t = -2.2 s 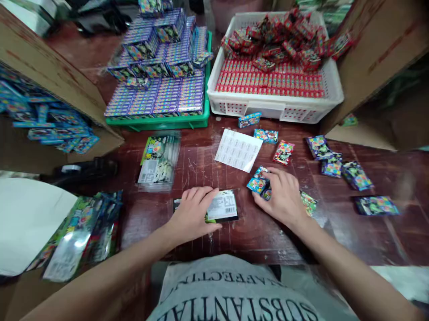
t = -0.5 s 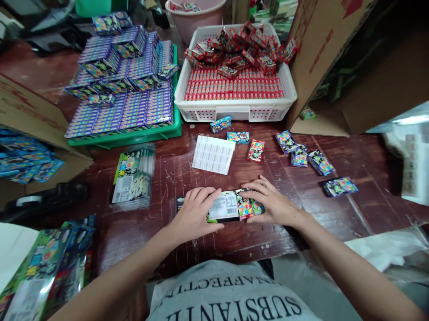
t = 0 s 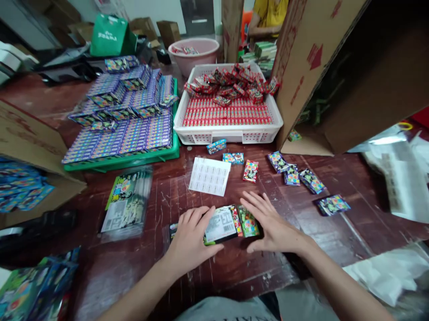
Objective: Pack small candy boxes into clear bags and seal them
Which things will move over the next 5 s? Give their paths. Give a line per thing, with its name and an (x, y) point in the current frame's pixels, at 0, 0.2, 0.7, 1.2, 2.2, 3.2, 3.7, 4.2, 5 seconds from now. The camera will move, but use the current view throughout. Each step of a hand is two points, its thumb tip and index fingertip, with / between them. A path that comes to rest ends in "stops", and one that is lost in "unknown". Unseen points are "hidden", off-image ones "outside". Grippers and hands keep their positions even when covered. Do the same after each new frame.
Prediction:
clear bag with green printed card: (209, 226) (207, 226) (208, 223) (211, 219) (196, 257) (197, 261) (199, 254) (196, 248) (199, 255)
green candy box: (249, 222) (239, 221) (234, 208) (214, 192) hidden hidden hidden hidden hidden
left hand: (215, 244)/(215, 211) (214, 245)/(215, 212) (217, 236)/(211, 204) (223, 228)/(195, 197) (180, 219)/(178, 205) (187, 222)/(188, 223) (192, 220)/(194, 221) (196, 166)/(198, 158) (187, 224)/(190, 223)
right hand: (249, 251)/(241, 202) (250, 240)/(238, 209) (241, 230)/(232, 200) (231, 217)/(229, 187) (205, 225)/(207, 211) (200, 218)/(203, 220) (201, 170)/(199, 163) (198, 164)/(200, 165) (194, 210)/(188, 197)

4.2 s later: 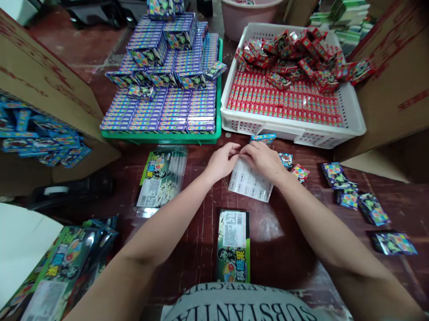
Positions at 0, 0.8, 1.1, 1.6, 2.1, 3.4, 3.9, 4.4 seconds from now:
clear bag with green printed card: (233, 246) (236, 255) (238, 264) (238, 264) (245, 210) (253, 274) (257, 284) (259, 291)
left hand: (238, 157)/(241, 147) (229, 223)/(232, 223) (236, 227)/(236, 221) (238, 229)/(237, 223) (213, 217)/(199, 192) (253, 237)/(251, 235) (258, 257)/(255, 245) (261, 254)/(260, 246)
right hand: (242, 156)/(242, 156) (247, 216)/(237, 197) (246, 228)/(233, 206) (242, 224)/(233, 202) (293, 229)/(322, 207) (276, 243)/(291, 209) (289, 255)/(293, 213) (272, 254)/(271, 251)

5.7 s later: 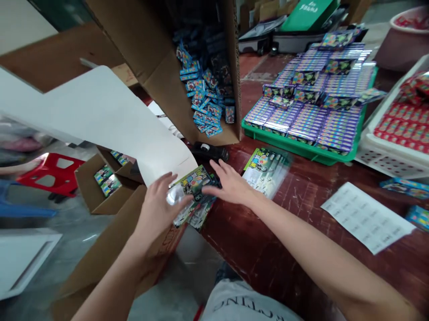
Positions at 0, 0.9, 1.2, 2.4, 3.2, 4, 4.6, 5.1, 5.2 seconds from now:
clear bag with green printed card: (189, 187) (204, 199) (210, 204) (210, 204) (212, 206) (205, 202) (167, 144) (158, 138) (158, 138)
filled candy bag: hidden (198, 202) (193, 181) (206, 236) (218, 215) (204, 209) (169, 149) (160, 142) (160, 142)
filled candy bag: hidden (207, 208) (201, 186) (214, 243) (224, 221) (209, 214) (172, 153) (162, 146) (162, 146)
filled candy bag: (200, 212) (200, 212) (200, 212) (210, 265) (227, 229) (210, 221) (173, 158) (164, 151) (164, 151)
left hand: (193, 194)/(181, 175) (206, 220)/(207, 197) (193, 197)/(192, 181) (203, 277)/(207, 231) (208, 239)/(212, 217) (196, 222)/(195, 195) (166, 164)/(155, 146) (200, 158)/(194, 149) (228, 168)/(231, 170)
right hand: (203, 188)/(213, 161) (224, 212)/(206, 186) (229, 242)/(214, 217) (224, 261)/(225, 249) (222, 205)/(219, 204) (227, 232)/(224, 188) (236, 217)/(234, 188) (264, 197)/(259, 192) (272, 210)/(264, 202)

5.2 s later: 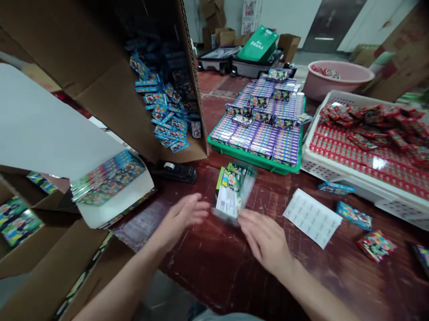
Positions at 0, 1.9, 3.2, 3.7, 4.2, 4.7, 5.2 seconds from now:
clear bag with green printed card: hidden (251, 223) hidden (274, 246) stops
bunch of blue candy boxes: hidden hidden (174, 104) (200, 131) (246, 179) (317, 186) (315, 192)
stack of purple candy boxes: hidden hidden (258, 99) (268, 89) (385, 279) (355, 251) (355, 263)
left hand: (195, 196)/(199, 195) (227, 205)/(221, 187) (174, 118)/(185, 100) unknown
right hand: (243, 236)/(235, 229) (275, 217)/(277, 216) (254, 105)/(257, 86) (277, 107)/(272, 59) (401, 303)/(402, 245) (371, 275)/outside (395, 299)/(372, 252)

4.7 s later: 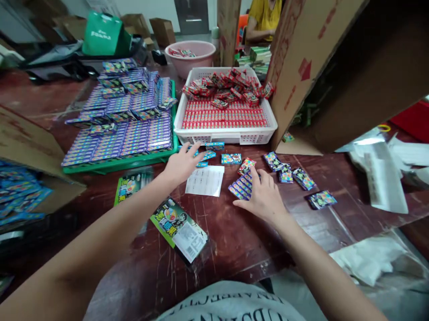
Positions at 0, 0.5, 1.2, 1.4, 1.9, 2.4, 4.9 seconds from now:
stack of purple candy boxes: (243, 185) (243, 194) (251, 184) (260, 179) stops
blue candy box: hidden hidden (201, 169) (213, 200) (232, 226) (242, 225) (225, 213)
purple candy box: hidden hidden (227, 198) (240, 211) (251, 226) (254, 226) (240, 211)
left hand: (195, 161)/(205, 154) (194, 171)/(203, 161) (198, 176)/(202, 162) (203, 198)/(218, 195) (237, 240)/(239, 205) (251, 244)/(250, 201) (244, 87)/(243, 78)
right hand: (239, 199)/(253, 165) (251, 203)/(230, 185) (227, 210)/(226, 177) (239, 223)/(235, 193) (265, 224)/(267, 217) (259, 240)/(255, 203) (293, 186)/(295, 173)

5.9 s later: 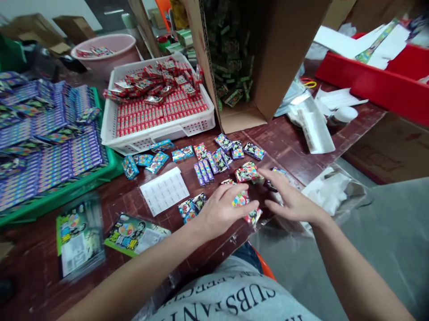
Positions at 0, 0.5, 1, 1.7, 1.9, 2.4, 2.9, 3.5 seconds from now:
clear bag with green printed card: (136, 235) (136, 235) (136, 235) (136, 235) (136, 235) (136, 235) (149, 260) (154, 268)
blue candy box: (187, 210) (187, 210) (187, 210) (187, 210) (187, 210) (187, 210) (187, 210) (193, 221)
purple candy box: (200, 202) (200, 202) (200, 202) (200, 202) (200, 202) (200, 202) (200, 202) (203, 215)
bunch of red candy boxes: (241, 183) (232, 182) stops
red candy box: (252, 214) (234, 219) (228, 212) (221, 203) (226, 199) stops
green candy box: hidden hidden (257, 175) (239, 206) (244, 196) (239, 198) (234, 199) (234, 199)
left hand: (243, 209)/(256, 203) (230, 226)/(242, 208) unknown
right hand: (264, 203)/(258, 172) (252, 205)/(247, 184) (261, 182)/(249, 157) (243, 219)/(237, 188) (246, 209)/(241, 179) (248, 210)/(238, 183) (239, 214)/(226, 195) (192, 235)/(175, 219)

